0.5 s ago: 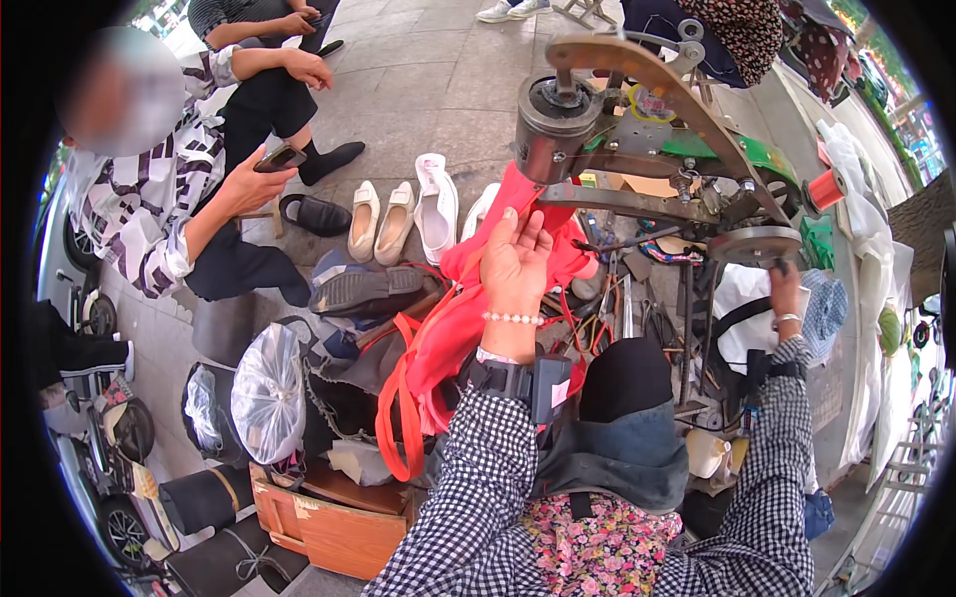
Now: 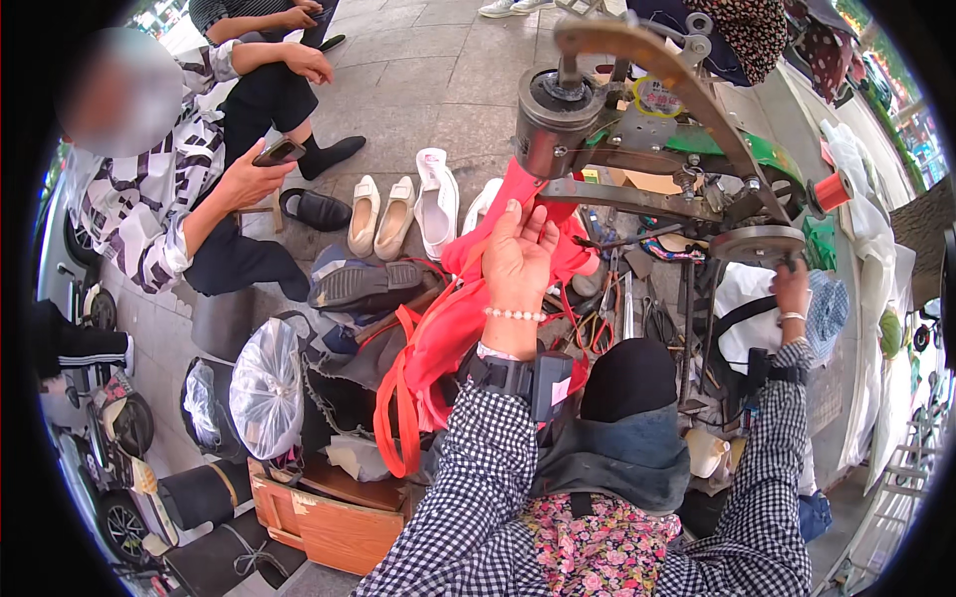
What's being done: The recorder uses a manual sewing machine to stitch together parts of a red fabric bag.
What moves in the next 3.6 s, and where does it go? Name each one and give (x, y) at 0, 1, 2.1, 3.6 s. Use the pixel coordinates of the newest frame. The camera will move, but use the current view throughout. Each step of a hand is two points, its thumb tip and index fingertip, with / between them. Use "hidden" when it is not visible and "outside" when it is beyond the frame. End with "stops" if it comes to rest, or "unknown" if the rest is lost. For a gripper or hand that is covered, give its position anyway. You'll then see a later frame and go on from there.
red fabric bag: (466, 301) (465, 299) (464, 300) (496, 286)
left hand: (513, 204)/(515, 204) (519, 199)/(525, 199) (514, 193)/(525, 198) (491, 281)/(494, 276)
right hand: (773, 264)/(773, 267) (752, 270)/(759, 266) (722, 262)/(727, 263) (512, 242)/(516, 247)

